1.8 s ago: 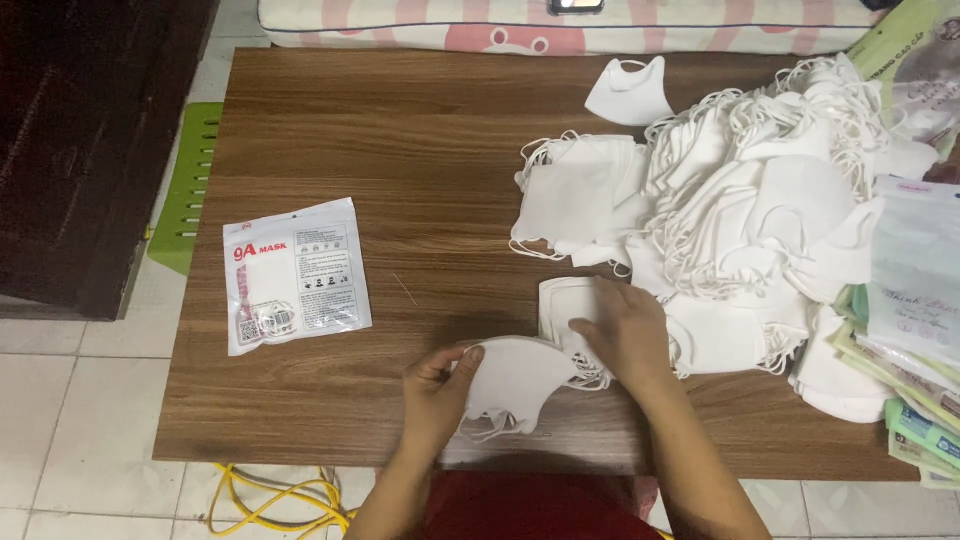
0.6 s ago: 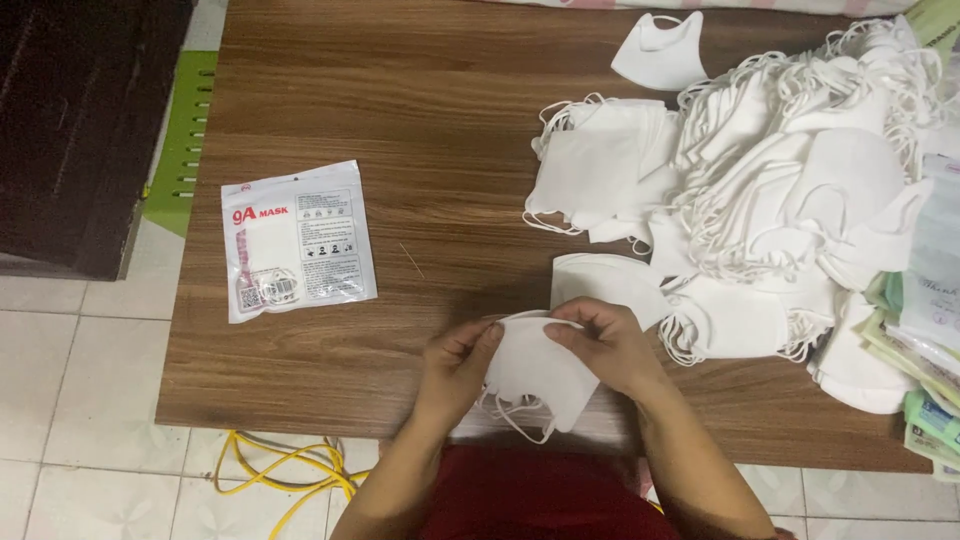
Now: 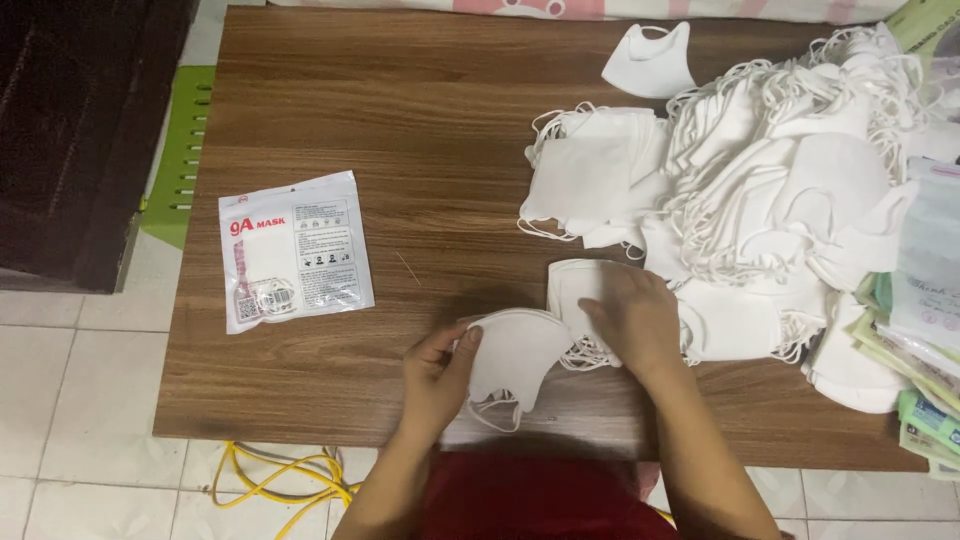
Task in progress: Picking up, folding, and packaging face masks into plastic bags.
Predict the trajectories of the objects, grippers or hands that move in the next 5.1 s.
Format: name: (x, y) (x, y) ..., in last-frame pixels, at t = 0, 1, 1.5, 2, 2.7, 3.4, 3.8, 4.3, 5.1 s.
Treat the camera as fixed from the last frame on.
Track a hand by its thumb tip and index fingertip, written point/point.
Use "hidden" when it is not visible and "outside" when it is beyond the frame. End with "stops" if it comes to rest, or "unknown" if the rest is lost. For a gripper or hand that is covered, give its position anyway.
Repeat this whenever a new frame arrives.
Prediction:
stack of white face masks: (513, 361) (519, 370) (530, 378) (518, 364) (522, 365) (519, 366) (511, 362) (494, 351) (529, 379)
white face mask: (591, 299) (558, 371) (537, 373) (521, 358) (525, 359) (522, 360) (514, 355) (497, 345) hidden
white face mask: hidden (592, 295) (592, 295) (592, 295) (592, 295) (592, 295) (589, 300) (624, 341) (533, 376)
left hand: (472, 332)/(477, 323) (491, 331)/(498, 324) (509, 342)/(516, 332) (478, 333)/(485, 325) (480, 334)/(488, 327) (485, 338)/(488, 330) (472, 336)/(479, 328) (459, 332)/(463, 323) (510, 349)/(508, 332)
right hand: (581, 301)/(600, 271) (559, 341)/(558, 330) (539, 334)/(538, 329) (573, 300)/(594, 254) (571, 303)/(596, 266) (570, 305)/(595, 247) (575, 307)/(593, 264) (630, 327)/(637, 315) (535, 347)/(541, 342)

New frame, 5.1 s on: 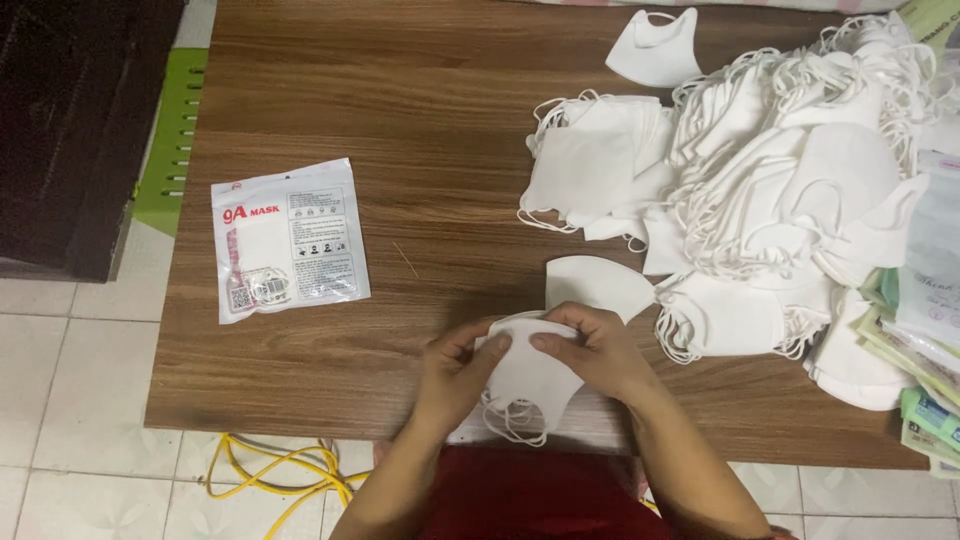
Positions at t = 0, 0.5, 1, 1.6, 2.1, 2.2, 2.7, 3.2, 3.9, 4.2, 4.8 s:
stack of white face masks: (526, 372) (508, 352) (513, 355) (531, 378) (522, 378) (523, 380) stops
white face mask: (531, 369) (511, 347) (517, 348) hidden hidden hidden hidden hidden hidden hidden hidden
white face mask: (594, 288) (594, 288) (589, 294) (542, 378) (527, 379) (527, 381) (538, 386) (536, 391) hidden hidden hidden
white face mask: hidden hidden hidden (591, 292) (591, 292) (591, 292) (592, 294) (590, 297) (551, 371) (535, 383) (529, 381)
left hand: (507, 342)/(506, 325) (465, 324)/(463, 301) (466, 329)/(478, 318) (501, 351)/(503, 334) (481, 349)/(486, 348) (482, 349)/(490, 351) (489, 349)/(494, 352) (485, 353)/(493, 355) (488, 346)/(498, 344) (484, 344)/(501, 341) (482, 350)/(492, 344)
right hand: (534, 340)/(539, 335) (573, 304)/(601, 248) (601, 292)/(606, 275) (554, 344)/(548, 337) (581, 299)/(610, 256) (581, 303)/(613, 252) (584, 298)/(610, 268) (615, 293)/(612, 272) (579, 339)/(573, 331) (561, 340)/(558, 340) (584, 321)/(587, 309)

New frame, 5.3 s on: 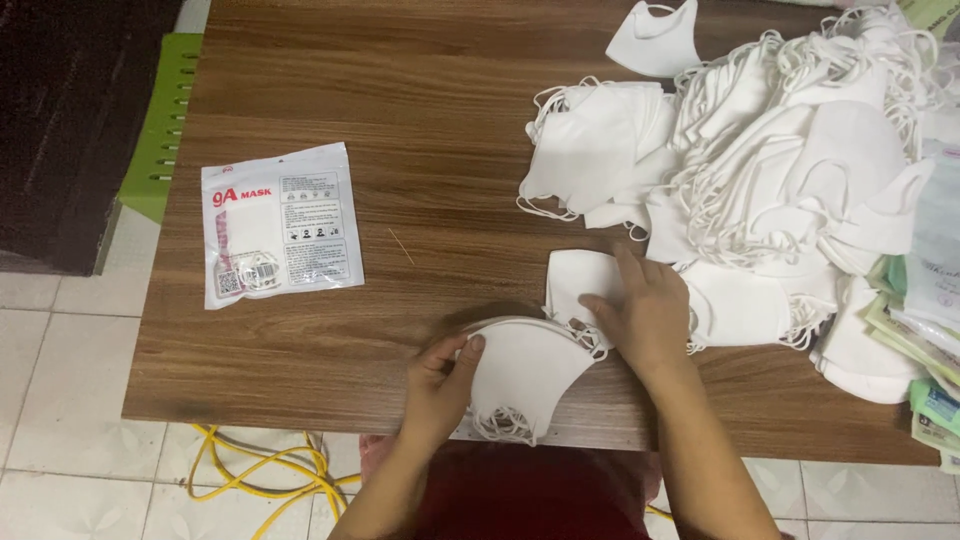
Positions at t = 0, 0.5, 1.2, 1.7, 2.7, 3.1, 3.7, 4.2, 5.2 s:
stack of white face masks: (523, 375) (515, 373) (528, 379) (517, 372) (509, 370) (512, 370) (524, 382) (507, 387) (518, 388)
white face mask: (590, 285) (621, 303) (530, 373) (520, 366) (510, 365) (515, 364) hidden hidden hidden
white face mask: hidden (580, 287) (580, 287) (580, 287) (609, 306) (623, 304) (536, 382) (517, 384) hidden
white face mask: hidden hidden hidden hidden hidden (591, 292) (626, 302) stops
left hand: (471, 342)/(482, 340) (467, 339)/(474, 336) (489, 339)/(494, 332) (465, 335)/(475, 331) (464, 336)/(467, 328) (468, 336)/(473, 330) (496, 349)/(497, 346) (477, 342)/(477, 323) (461, 355)/(476, 385)
right hand: (584, 299)/(616, 248) (658, 290)/(661, 280) (546, 340)/(545, 337) (584, 299)/(617, 255) (628, 280)/(631, 267) (660, 276)/(657, 275) (549, 342)/(545, 339) (534, 417)/(522, 353) (525, 382)/(529, 347)

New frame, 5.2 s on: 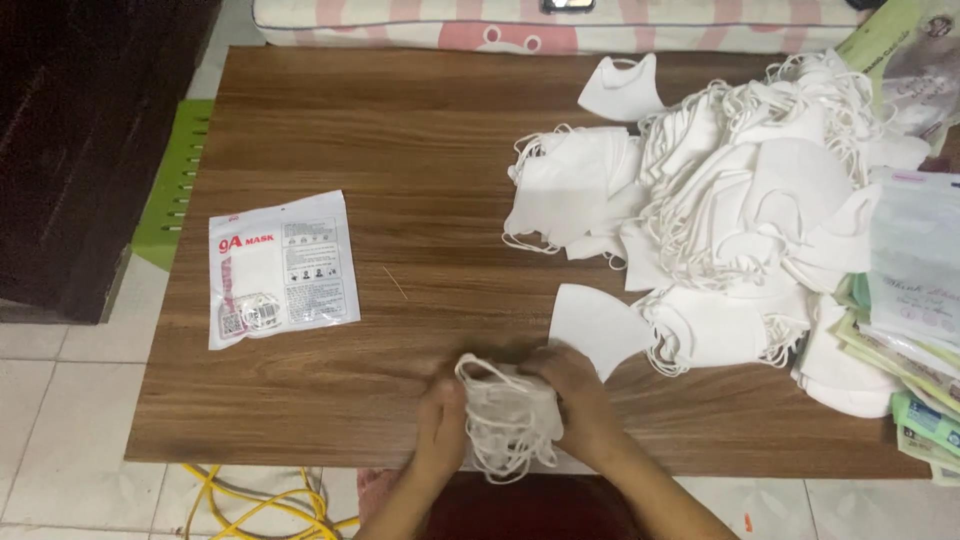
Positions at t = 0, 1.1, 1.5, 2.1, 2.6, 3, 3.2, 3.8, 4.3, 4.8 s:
stack of white face masks: (507, 414) (508, 288) (511, 314) (500, 312) stops
left hand: (451, 384)/(467, 413) (511, 293)/(487, 277) (474, 309)/(465, 270) (489, 305)/(486, 282) (484, 307)/(486, 281) stops
right hand: (514, 408)/(516, 374) (542, 305)/(574, 245) (539, 317)/(539, 290) stops

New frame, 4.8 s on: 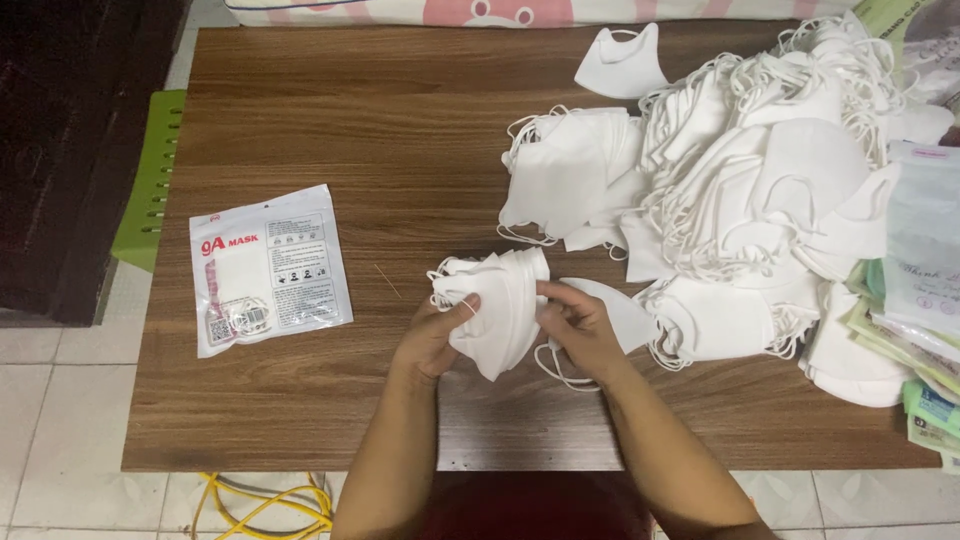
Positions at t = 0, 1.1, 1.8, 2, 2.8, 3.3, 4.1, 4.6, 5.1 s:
right hand: (541, 314)/(533, 285) (540, 317)/(534, 285) (544, 312)/(535, 284) (542, 322)/(539, 286) (535, 318)/(531, 284) (528, 326)/(525, 284) (531, 315)/(527, 277) (529, 317)/(541, 259) (528, 324)/(529, 287)

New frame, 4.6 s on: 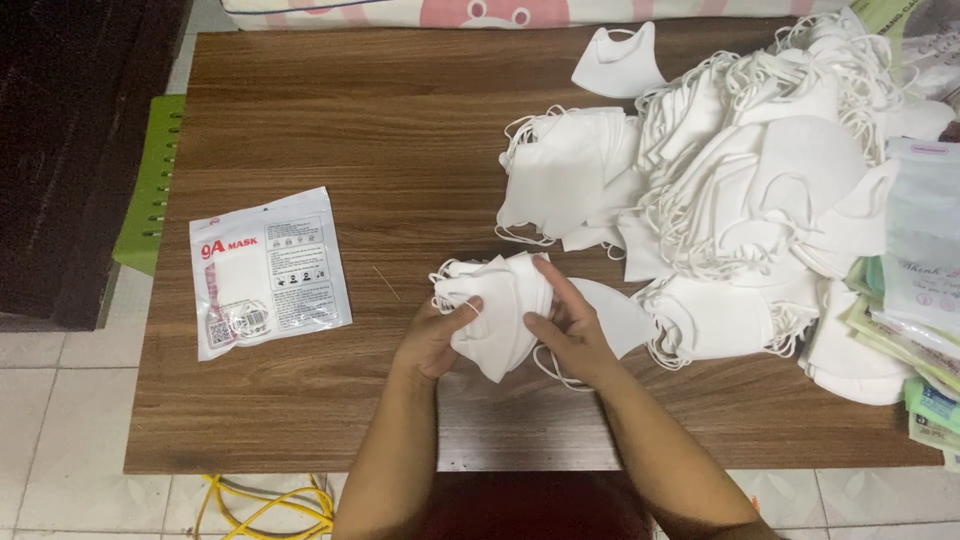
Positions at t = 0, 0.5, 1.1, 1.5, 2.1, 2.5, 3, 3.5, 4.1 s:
stack of white face masks: (495, 312) (498, 311) (496, 333) (476, 345) (486, 351) (493, 357) (414, 323) (415, 332) (423, 334)
left hand: (480, 303)/(483, 275) (486, 306)/(484, 276) (493, 345)/(486, 307) (413, 369)/(400, 350) (482, 380)/(459, 336) (493, 376)/(485, 352) (441, 354)/(409, 318) (446, 349)/(418, 317) (450, 356)/(415, 318)
right hand: (528, 316)/(539, 257) (528, 323)/(528, 286) (514, 353)/(511, 306) (508, 352)/(507, 330) (495, 375)/(497, 301) (493, 370)/(504, 329) (661, 351)/(673, 320) (900, 313)/(907, 271) (864, 296)/(883, 274)

